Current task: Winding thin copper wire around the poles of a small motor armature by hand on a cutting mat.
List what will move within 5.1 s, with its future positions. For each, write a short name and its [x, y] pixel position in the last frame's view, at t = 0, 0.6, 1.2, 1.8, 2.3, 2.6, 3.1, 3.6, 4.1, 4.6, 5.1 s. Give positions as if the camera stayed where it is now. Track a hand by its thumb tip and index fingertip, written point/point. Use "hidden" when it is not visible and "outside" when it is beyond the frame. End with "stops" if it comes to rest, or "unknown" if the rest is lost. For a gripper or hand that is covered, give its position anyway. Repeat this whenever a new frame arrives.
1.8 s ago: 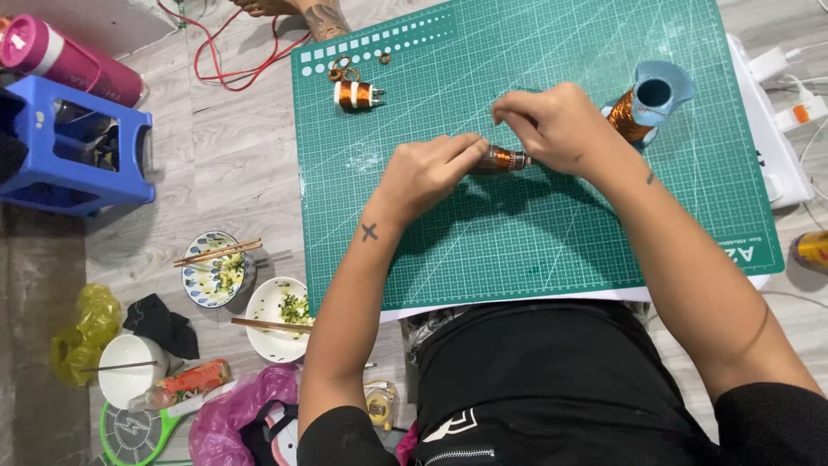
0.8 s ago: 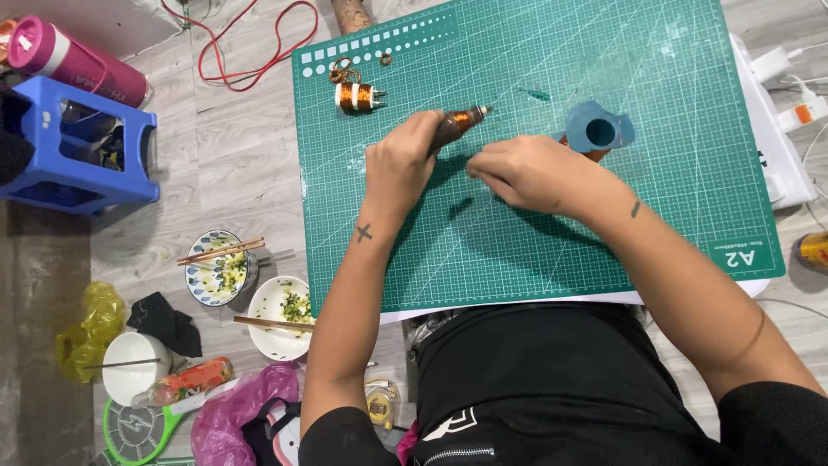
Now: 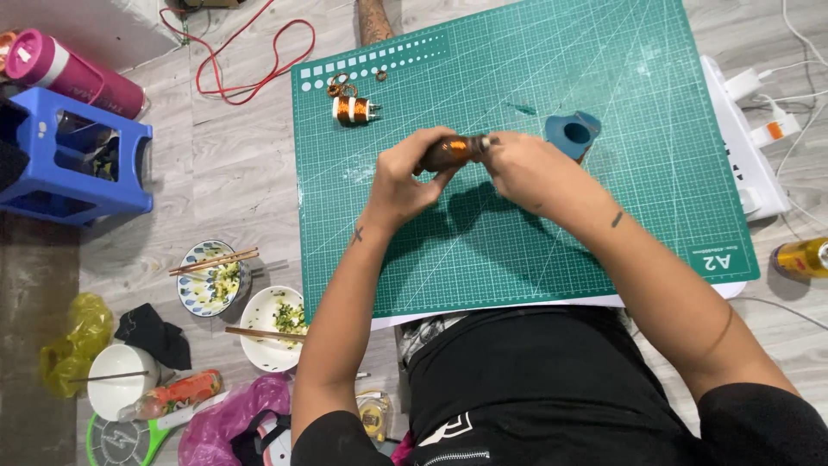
small motor armature with copper windings: [445, 154] [417, 122] [364, 103] [265, 34] hidden hidden hidden hidden [375, 83] [429, 117] [482, 152]
blue spool of copper wire: [571, 137] [571, 137] [517, 143] [487, 191] [517, 184] [546, 164] [547, 168] [601, 123] [629, 88] stops
left hand: [462, 159]/[460, 129] [442, 135]/[426, 105] [389, 108]/[376, 91] [294, 42]/[279, 27] outside outside outside/[19, 8] outside [403, 104]/[383, 44] [447, 132]/[430, 101] [471, 164]/[479, 133]
right hand: [494, 160]/[491, 164] [469, 172]/[451, 134] [531, 157]/[523, 106] [476, 234]/[531, 196] [511, 224]/[568, 187] [537, 199]/[571, 168] [529, 196]/[520, 112] [588, 141]/[568, 51] [461, 125]/[472, 26] [475, 143]/[463, 136] [496, 113]/[482, 94]

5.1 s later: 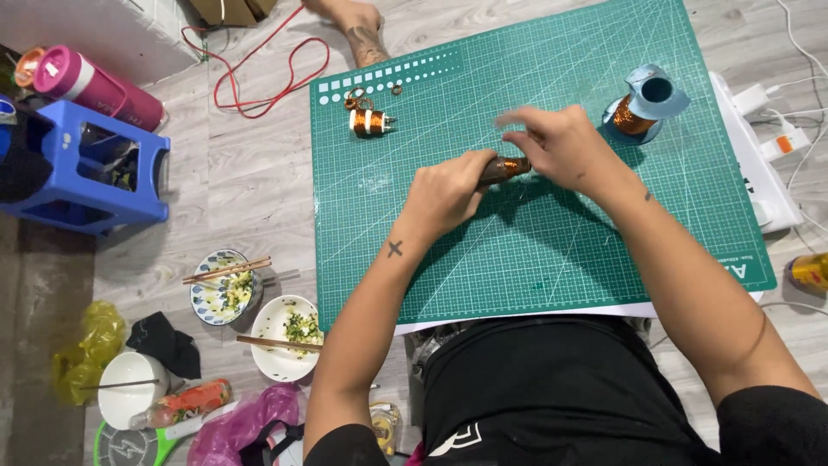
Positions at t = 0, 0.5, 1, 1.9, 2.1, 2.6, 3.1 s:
small motor armature with copper windings: [492, 171] [485, 175] [435, 140] [485, 178] [468, 164] [454, 154] [450, 158]
left hand: [480, 183]/[489, 153] [485, 178]/[489, 152] [448, 155]/[436, 129] [483, 176]/[493, 155] [475, 173]/[477, 143] [474, 165]/[462, 133] [471, 168]/[460, 137]
right hand: [506, 134]/[493, 117] [506, 136]/[486, 129] [479, 175]/[474, 174] [502, 138]/[485, 135] [514, 158]/[489, 129] [748, 411]/[802, 382] [779, 440]/[822, 428]

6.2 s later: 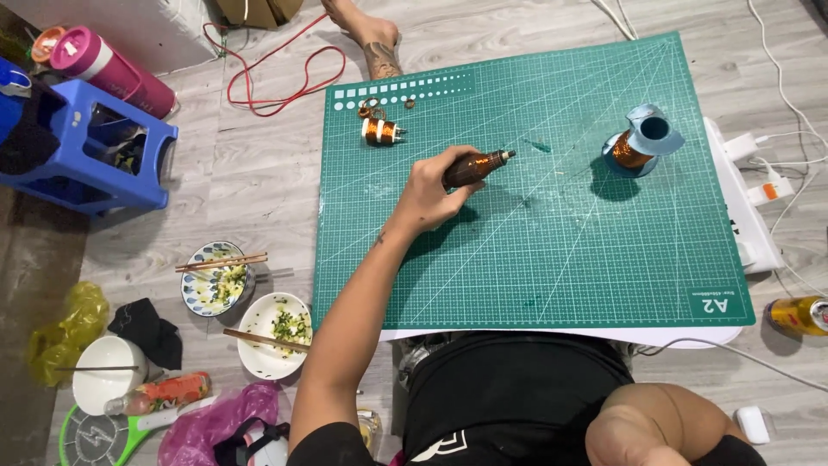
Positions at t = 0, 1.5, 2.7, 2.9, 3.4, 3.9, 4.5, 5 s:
small motor armature with copper windings: [467, 170] [464, 165] [459, 154] [462, 157] [453, 152] [433, 143] [493, 186] [453, 145]
left hand: [482, 184]/[478, 153] [473, 182]/[467, 151] [472, 164]/[463, 133] [472, 170]/[466, 139] [467, 165]/[456, 134] [452, 155]/[434, 128] [482, 186]/[490, 172] [445, 158]/[445, 133]
right hand: [716, 464]/outside [494, 182]/[499, 183] [512, 164]/[493, 154] [525, 150]/[505, 141] [526, 151]/[509, 140] [478, 183]/[466, 182] [508, 146]/[500, 146] [475, 190]/[469, 189]

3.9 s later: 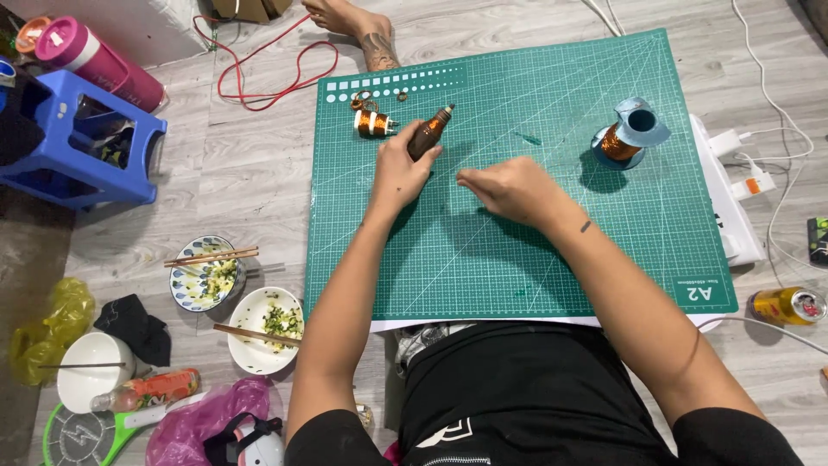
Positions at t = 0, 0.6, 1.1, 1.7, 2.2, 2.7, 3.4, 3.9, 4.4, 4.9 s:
small motor armature with copper windings: [424, 138] [484, 181] [444, 140] [488, 179] [446, 140] [482, 174] [435, 133] [435, 134] [460, 145] [442, 143]
left hand: [443, 150]/[426, 124] [473, 181]/[481, 167] [437, 153]/[437, 128] [480, 166]/[486, 162] [437, 147]/[443, 123] [475, 173]/[486, 156] [454, 134]/[449, 115] [444, 131]/[449, 135] [478, 152]/[464, 137] [454, 153]/[437, 130]
right hand: [469, 178]/[457, 177] [499, 140]/[491, 141] [467, 184]/[460, 183] [500, 134]/[490, 139] [475, 170]/[472, 173] [508, 128]/[501, 133] [502, 129]/[493, 136] [500, 134]/[494, 131] [490, 151]/[485, 144] [495, 150]/[497, 143]

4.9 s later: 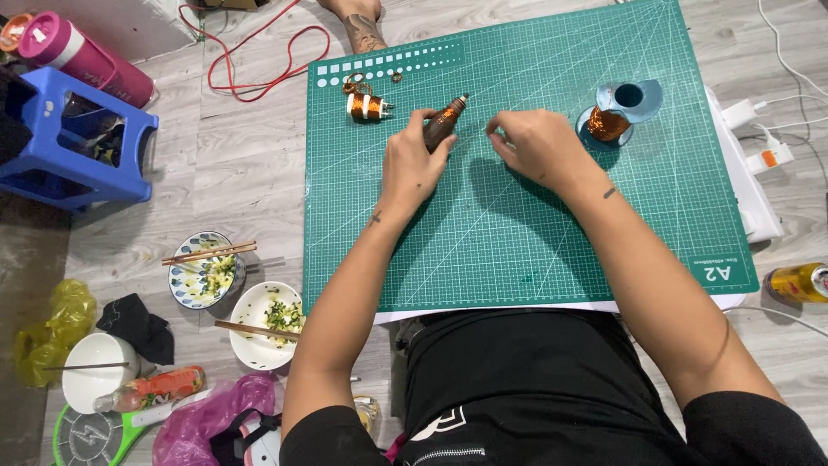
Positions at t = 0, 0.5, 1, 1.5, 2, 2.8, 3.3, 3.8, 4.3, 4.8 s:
small motor armature with copper windings: [439, 128] [449, 136] [450, 137] [426, 123] [460, 145] [453, 131] [446, 131] [461, 157] [461, 142] [454, 137]
left hand: [452, 138]/[434, 115] [465, 148]/[461, 121] [462, 150]/[461, 125] [439, 132]/[430, 117] [460, 167]/[462, 132] [473, 143]/[463, 107] [460, 149]/[444, 125] [454, 174]/[455, 146] [467, 164]/[433, 78] [464, 116]/[468, 107]
right hand: [495, 134]/[496, 127] [493, 133]/[489, 125] [507, 110]/[496, 97] [477, 138]/[458, 138] [496, 126]/[469, 125] [497, 111]/[489, 117] [476, 148]/[480, 146] [478, 143]/[481, 140] [483, 138]/[480, 133] [480, 134]/[473, 130]

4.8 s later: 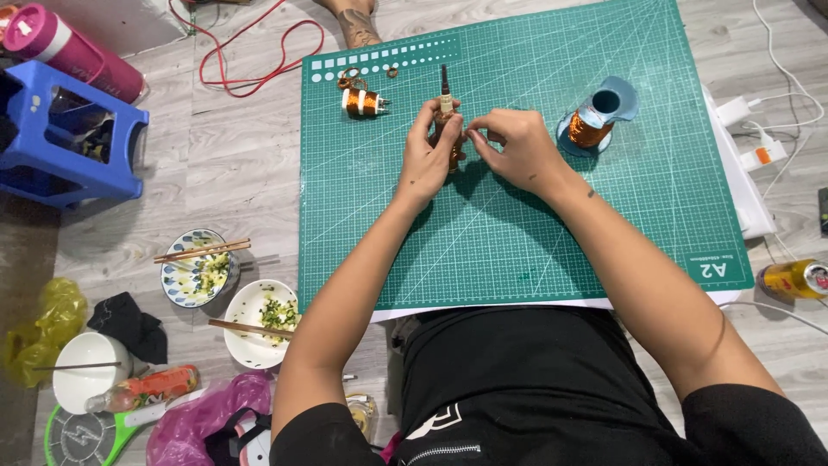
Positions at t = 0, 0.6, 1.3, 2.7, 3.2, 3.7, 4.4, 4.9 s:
small motor armature with copper windings: [448, 133] [439, 133] [430, 132] [442, 135] [440, 134] [444, 136] [450, 140] [449, 144]
left hand: [458, 112]/[461, 103] [464, 128]/[458, 126] [457, 134]/[445, 126] [466, 145]/[459, 135] [461, 140]/[455, 130] [466, 145]/[459, 134] [466, 145]/[459, 130] [467, 151]/[460, 138]
right hand: [474, 130]/[467, 126] [476, 129]/[470, 126] [481, 124]/[475, 124] [479, 141]/[471, 137] [477, 141]/[474, 137] [477, 140]/[475, 137] [476, 143]/[476, 131] [474, 145]/[482, 139]

